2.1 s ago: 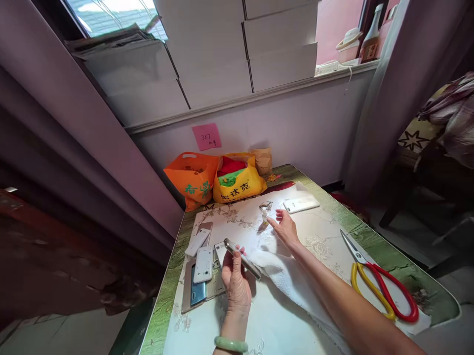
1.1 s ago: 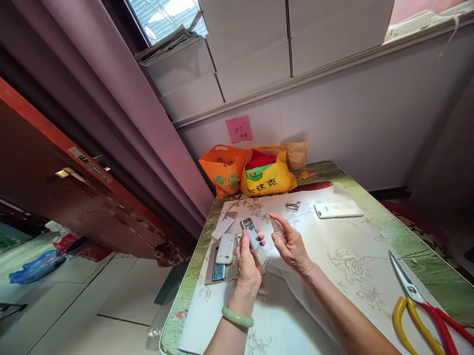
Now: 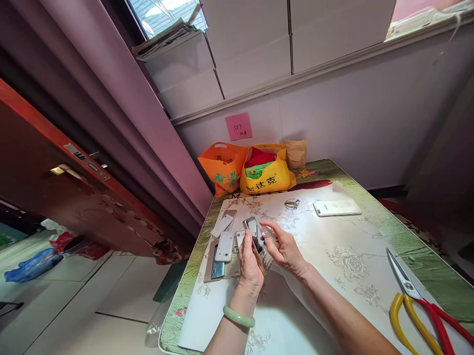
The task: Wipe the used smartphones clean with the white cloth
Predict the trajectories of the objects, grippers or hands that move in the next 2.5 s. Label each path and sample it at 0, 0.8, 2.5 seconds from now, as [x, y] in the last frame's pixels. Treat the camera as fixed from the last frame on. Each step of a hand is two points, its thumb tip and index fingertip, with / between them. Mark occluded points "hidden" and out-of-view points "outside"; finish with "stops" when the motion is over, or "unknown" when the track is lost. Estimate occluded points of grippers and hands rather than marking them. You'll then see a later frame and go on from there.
gold keypad phone: [258, 244] [261, 258] hidden
small spray bottle: [267, 237] [294, 221] [294, 221]
white cloth: [298, 288] [298, 288] [282, 301]
left hand: [247, 230]/[252, 226] [250, 240]/[262, 245] unknown
right hand: [267, 240]/[262, 224] [294, 220]/[302, 209] [270, 251]/[266, 245]

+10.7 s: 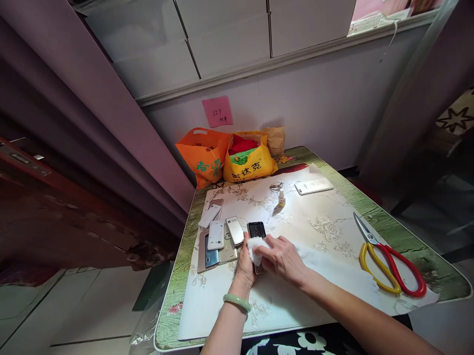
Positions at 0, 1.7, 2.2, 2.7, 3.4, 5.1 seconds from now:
gold keypad phone: hidden [259, 248] [255, 238] [283, 227] [292, 227] hidden
right hand: [265, 254]/[257, 252] [275, 231]/[270, 224] [276, 236]/[268, 232] [295, 228]/[286, 234] [294, 241]/[292, 217] unknown

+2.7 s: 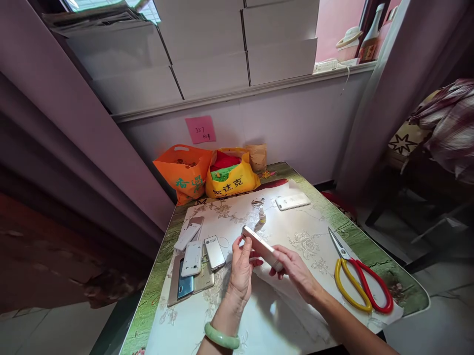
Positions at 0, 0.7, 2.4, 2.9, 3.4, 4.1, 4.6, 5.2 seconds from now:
gold keypad phone: [262, 248] [271, 248] hidden [287, 193] stops
white cloth: [289, 296] [289, 296] [289, 296] [289, 296] [267, 286] [273, 275] stops
rose gold smartphone: [174, 283] [174, 283] [174, 283] [174, 283] [174, 283] hidden hidden [179, 272]
left hand: [249, 238]/[247, 235] [266, 239]/[265, 245] [271, 269]/[269, 249] [266, 269]/[268, 248] [249, 271]/[255, 261] [187, 272]/[183, 268] [198, 269]/[188, 261] [186, 282]/[174, 282]
right hand: [271, 251]/[265, 257] [273, 264]/[271, 238] unknown

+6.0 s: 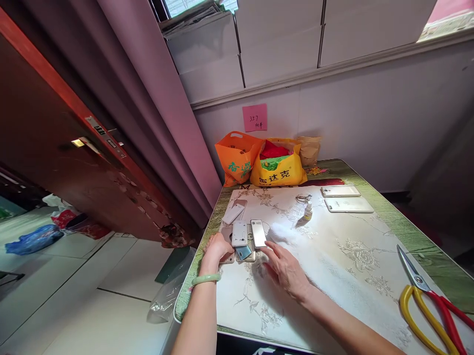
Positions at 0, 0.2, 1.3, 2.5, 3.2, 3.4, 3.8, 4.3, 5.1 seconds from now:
white cloth: [318, 268] [318, 268] [318, 268] [318, 268] [318, 268] [318, 268] [318, 268] [318, 268] [316, 282]
rose gold smartphone: [227, 237] [227, 238] [217, 236] [217, 236] [217, 236] [217, 236] [223, 233] [220, 244] [277, 238]
blue smartphone: [244, 251] [244, 251] [240, 243] [250, 213] [259, 210] stops
small silver phone: [258, 233] [258, 234] [248, 210] stops
right hand: [267, 262]/[261, 250] [260, 250]/[260, 233] [245, 236]/[253, 228] [265, 238]/[262, 238] [292, 252]/[288, 254] [290, 256]/[287, 257] [288, 259]/[284, 259] [289, 261]/[284, 262] [290, 264]/[292, 249]

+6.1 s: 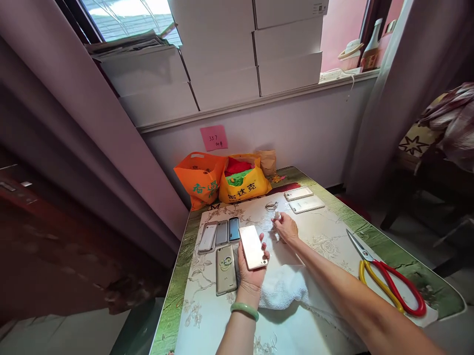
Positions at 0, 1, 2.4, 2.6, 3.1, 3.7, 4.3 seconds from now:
small spray bottle: [278, 219] [272, 243] [271, 249] [269, 249] [273, 244] [275, 244] [270, 252]
rose gold smartphone: [253, 247] [267, 236] [261, 242] [261, 242] [265, 243] [268, 244] [259, 245]
left hand: [244, 242]/[253, 234] [251, 240]/[259, 234] [249, 242]/[257, 237] [249, 242]/[256, 236] [253, 241]/[261, 236] [254, 240]/[264, 237] [248, 245]/[255, 238]
right hand: [272, 216]/[276, 216] [271, 249]/[267, 234] [270, 254]/[264, 240] [270, 256]/[262, 239] [272, 248]/[266, 233] [273, 248]/[267, 235] [271, 258]/[261, 245]

